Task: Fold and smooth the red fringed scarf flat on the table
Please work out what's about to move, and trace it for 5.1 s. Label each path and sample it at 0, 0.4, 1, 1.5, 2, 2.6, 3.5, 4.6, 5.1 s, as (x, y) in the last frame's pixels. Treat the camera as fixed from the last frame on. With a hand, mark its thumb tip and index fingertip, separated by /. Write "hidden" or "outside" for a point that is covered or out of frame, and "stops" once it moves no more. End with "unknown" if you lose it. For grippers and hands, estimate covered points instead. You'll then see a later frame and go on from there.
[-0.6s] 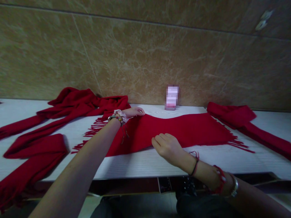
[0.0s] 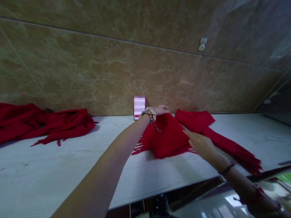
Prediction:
left hand: (169, 112)/(168, 111) (156, 122)/(153, 122) (152, 152)/(160, 139) (155, 151)/(163, 145) (162, 159)/(165, 149) (164, 134)/(161, 127) (157, 126)/(156, 121) (159, 129)/(159, 124) (161, 137)/(163, 130)
right hand: (191, 138)/(183, 132) (189, 139)/(182, 135) (180, 141)/(172, 138) (187, 144)/(177, 140) (188, 146)/(178, 142) (169, 128)/(166, 123) (165, 130)/(163, 124) (166, 130)/(166, 124) (167, 129)/(165, 126)

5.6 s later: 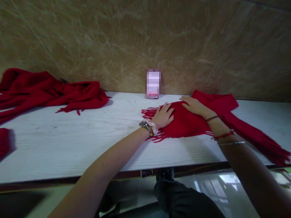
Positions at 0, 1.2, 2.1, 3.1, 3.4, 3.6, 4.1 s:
red fringed scarf: (182, 120) (184, 119) (124, 118) (130, 119) (134, 119) (131, 118) (124, 113)
left hand: (173, 116)/(175, 110) (178, 123)/(181, 115) (119, 110)/(122, 107) (126, 114)/(124, 104) (131, 117)/(135, 108) (138, 132)/(143, 116) (124, 127)/(142, 120)
right hand: (182, 104)/(177, 100) (189, 111)/(185, 105) (134, 113)/(134, 107) (152, 111)/(149, 105) (151, 119)/(148, 108) (151, 119)/(147, 111) (151, 119)/(148, 112)

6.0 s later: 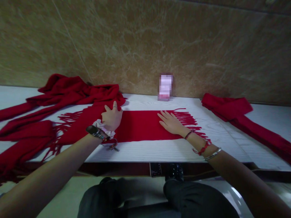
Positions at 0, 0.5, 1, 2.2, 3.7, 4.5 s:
red fringed scarf: (134, 125) (131, 127) (121, 127) (132, 130) (129, 129) (127, 127)
right hand: (160, 122)/(158, 114) (188, 124)/(184, 117) (179, 123)/(176, 116) (162, 116)/(162, 108) (181, 115)/(179, 114) (187, 112)/(186, 113)

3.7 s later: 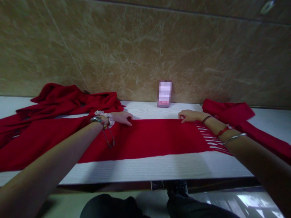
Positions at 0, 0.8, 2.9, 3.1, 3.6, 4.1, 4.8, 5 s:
red fringed scarf: (127, 139) (126, 138) (111, 139) (112, 139) (116, 138) (114, 141) (121, 139) (126, 139)
left hand: (131, 125)/(129, 123) (123, 123)/(122, 122) (42, 118)/(44, 103) (89, 126)/(102, 120) (85, 127)/(90, 125) unknown
right hand: (182, 123)/(179, 121) (189, 120)/(188, 120) (176, 142)/(170, 126) (161, 147)/(155, 132) (176, 138)/(168, 135) (187, 146)/(176, 141) (185, 144)/(174, 140) (185, 143)/(174, 139)

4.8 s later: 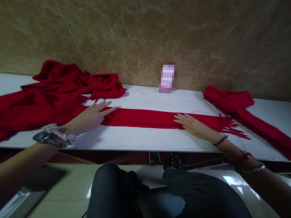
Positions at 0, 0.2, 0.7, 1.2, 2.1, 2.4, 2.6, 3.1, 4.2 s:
red fringed scarf: (123, 117) (127, 118) (126, 120) (116, 115) (114, 117) (111, 117) (111, 117) (109, 118) (115, 117)
left hand: (102, 115)/(114, 108) (115, 117)/(125, 112) (114, 127)/(122, 119) (138, 122)/(143, 119) (154, 127)/(163, 123) (155, 127)/(164, 123) (156, 127)/(164, 123) (154, 126)/(161, 123) (165, 118)/(169, 117)
right hand: (182, 125)/(172, 122) (182, 124)/(172, 121) (186, 130)/(175, 127) (184, 130)/(173, 128) (183, 129)/(176, 122) (182, 128)/(176, 121) (181, 128)/(176, 120) (181, 128)/(177, 120) (179, 121)/(175, 115)

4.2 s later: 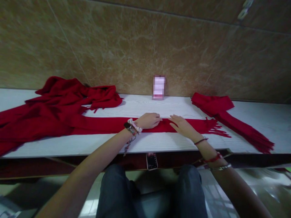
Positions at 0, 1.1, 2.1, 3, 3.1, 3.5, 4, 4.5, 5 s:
red fringed scarf: (114, 125) (121, 125) (136, 122) (117, 115) (115, 115) (110, 115) (109, 117) (118, 126) (121, 122)
left hand: (158, 123)/(162, 123) (160, 122)/(162, 118) (142, 111)/(142, 110) (144, 119)/(146, 112) (141, 119)/(143, 112) unknown
right hand: (171, 125)/(167, 120) (181, 130)/(174, 128) (199, 113)/(195, 112) (158, 123)/(155, 116) (169, 122)/(166, 116) (174, 114)/(174, 108) (171, 117)/(171, 112) (178, 112)/(174, 108) (185, 114)/(182, 111)

